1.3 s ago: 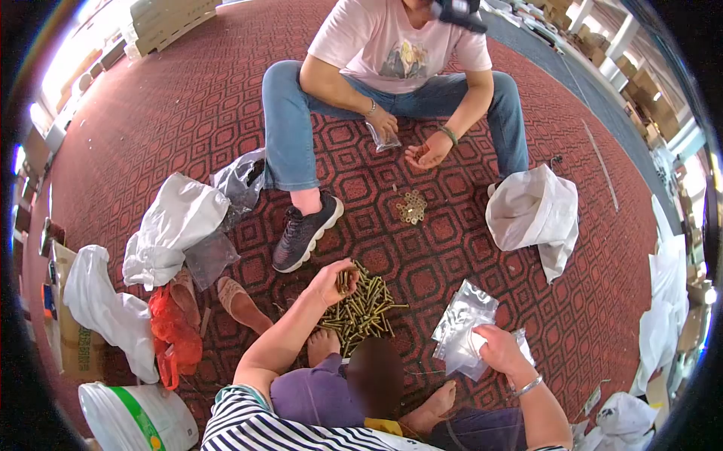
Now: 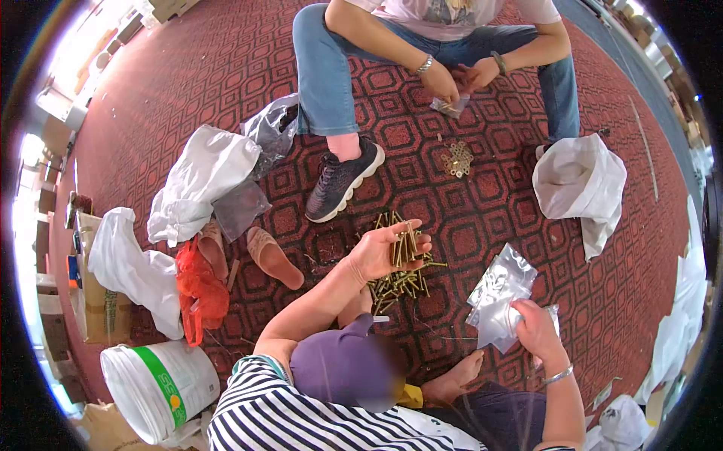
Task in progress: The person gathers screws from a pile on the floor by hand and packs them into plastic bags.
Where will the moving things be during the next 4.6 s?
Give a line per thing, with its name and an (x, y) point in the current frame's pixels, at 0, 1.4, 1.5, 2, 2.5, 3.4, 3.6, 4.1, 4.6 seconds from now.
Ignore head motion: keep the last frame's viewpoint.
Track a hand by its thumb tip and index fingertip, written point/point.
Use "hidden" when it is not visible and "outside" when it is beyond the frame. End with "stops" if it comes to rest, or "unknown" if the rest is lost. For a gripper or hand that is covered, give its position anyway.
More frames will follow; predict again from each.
left hand: (398, 238)/(419, 222) (403, 255)/(429, 221) (404, 258)/(428, 219) (403, 255)/(430, 215) (408, 256)/(428, 216) (400, 248)/(417, 206) (398, 244)/(415, 204) (394, 240)/(415, 203) (398, 227)/(416, 209)

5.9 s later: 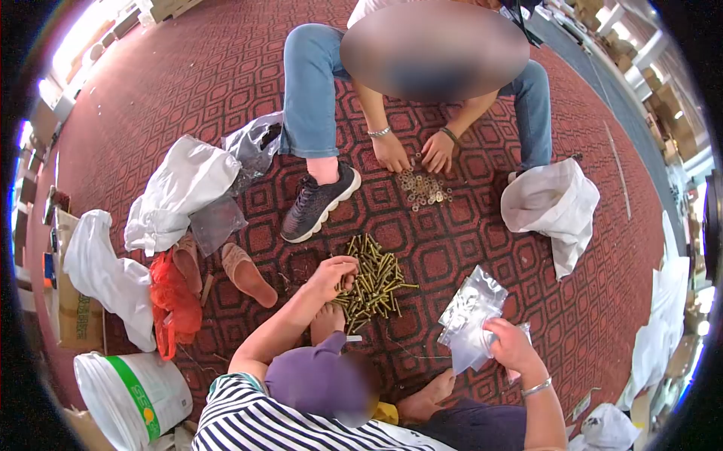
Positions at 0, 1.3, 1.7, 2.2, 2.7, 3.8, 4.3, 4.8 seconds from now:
handful of brass screws: hidden (424, 385) (426, 393) (423, 376) (366, 280) (369, 278) hidden hidden
small clear zip bag: (471, 347) hidden (459, 340) (457, 331) (463, 342) hidden (466, 342) (467, 342)
left hand: (351, 262)/(356, 263) (410, 439)/(418, 433) (405, 443)/(424, 436) (418, 410)/(423, 408) (360, 251)/(379, 251) (368, 276)/(388, 250) (332, 277)/(334, 269) (331, 302)/(330, 291)

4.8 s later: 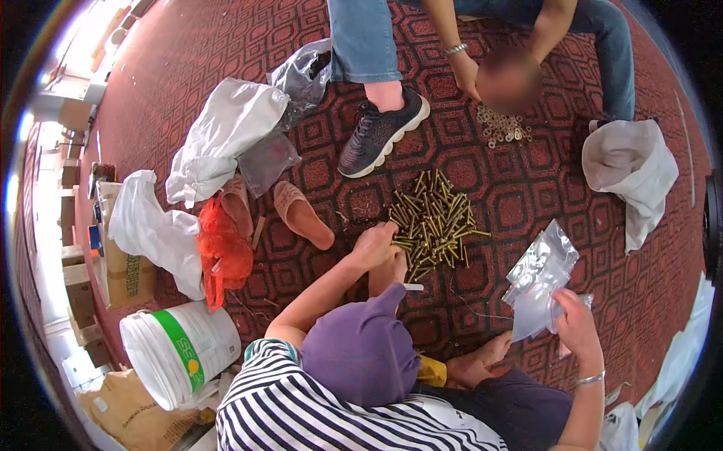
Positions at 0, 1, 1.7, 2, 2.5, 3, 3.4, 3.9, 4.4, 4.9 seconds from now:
handful of brass screws: hidden hidden (379, 189) (446, 222) (495, 299) hidden hidden hidden hidden hidden
small clear zip bag: (535, 314) (537, 314) (537, 317) (528, 319) (496, 312) (494, 325) (499, 315) (498, 316) (498, 321) (469, 324)
left hand: (393, 247)/(392, 234) (401, 241)/(397, 234) (399, 208)/(402, 203) (450, 237)/(453, 233) (490, 301)/(502, 299) (489, 305)/(487, 304) (486, 301)/(483, 301) (486, 301)/(486, 300) (498, 313)/(495, 307) (526, 286)/(527, 300)

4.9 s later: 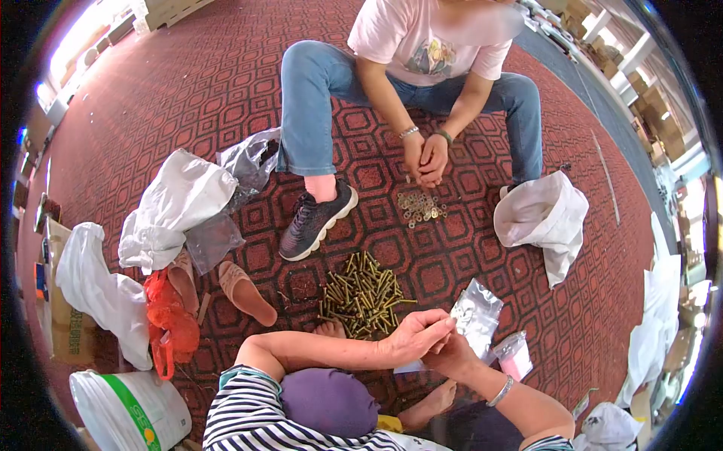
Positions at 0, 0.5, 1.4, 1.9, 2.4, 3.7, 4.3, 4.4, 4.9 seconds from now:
left hand: (450, 326)/(453, 336) (451, 337)/(460, 340) (461, 327)/(471, 321) (451, 327)/(463, 318) (453, 325)/(466, 316) (449, 330)/(464, 319) (447, 319)/(461, 307) (447, 318)/(458, 304) (452, 328)/(460, 312)
right hand: (422, 355)/(425, 344) (434, 335)/(422, 322) (440, 333)/(436, 322) (429, 349)/(431, 331) (425, 351)/(431, 330) (431, 352)/(433, 333) (432, 350)/(430, 335) (430, 353)/(429, 342) (431, 354)/(431, 343)

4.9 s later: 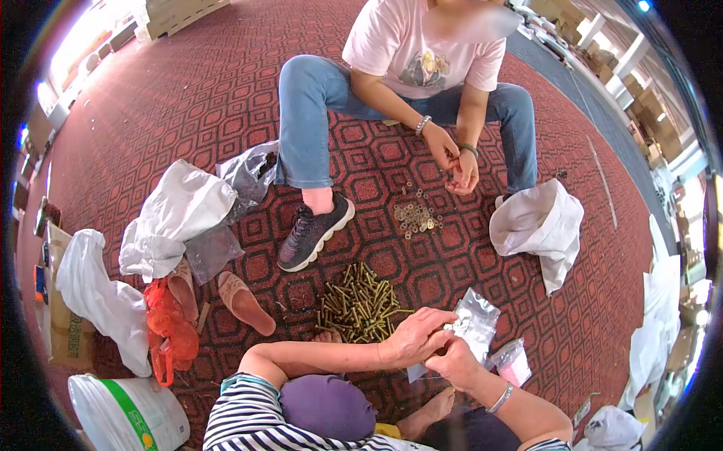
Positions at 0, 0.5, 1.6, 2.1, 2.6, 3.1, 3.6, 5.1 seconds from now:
handful of brass screws: hidden hidden hidden hidden hidden (535, 359) hidden (423, 309)
small clear zip bag: (417, 371) (416, 371) (419, 366) (443, 330) (451, 332) (537, 360) (561, 336) (433, 303)
left hand: (446, 336)/(454, 320) (446, 336)/(455, 321) (442, 337)/(451, 317) (422, 318)/(433, 304) (433, 352)/(442, 347) (507, 393)/(518, 380) (538, 362)/(543, 345) (424, 295)/(426, 292)
right hand: (425, 361)/(426, 351) (425, 363)/(425, 352) (432, 355)/(427, 334) (452, 343)/(447, 314) (452, 349)/(451, 318) (528, 378)/(549, 342) (553, 348)/(551, 335) (502, 355)/(494, 340)

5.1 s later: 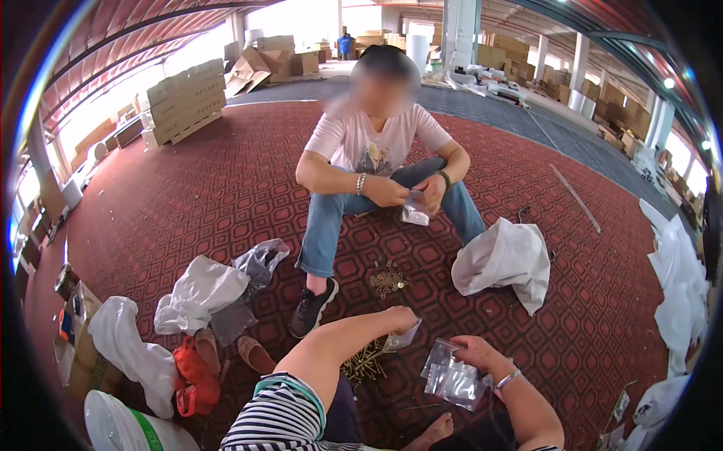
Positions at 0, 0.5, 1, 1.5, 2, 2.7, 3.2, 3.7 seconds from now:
handful of brass screws: (394, 341) (395, 336) (408, 325) (404, 332) (399, 329) (397, 328) (397, 327) (408, 333)
small clear zip bag: (401, 335) (404, 330) (415, 320) (411, 326) (408, 324) (406, 324) (406, 323) (416, 328)
left hand: (391, 329)/(393, 327) (392, 326)/(393, 325) (410, 324)/(411, 323) (403, 319)/(403, 317) (398, 321)/(398, 319) (393, 321)/(391, 319) (393, 323)/(392, 322) (410, 323)/(408, 322)
right hand: (457, 355)/(449, 347) (458, 353)/(452, 343) (658, 263)/(675, 250) (607, 137)/(603, 115) (558, 314)/(511, 256) (686, 253)/(640, 189) (689, 242)/(659, 193) (656, 211)/(655, 203)

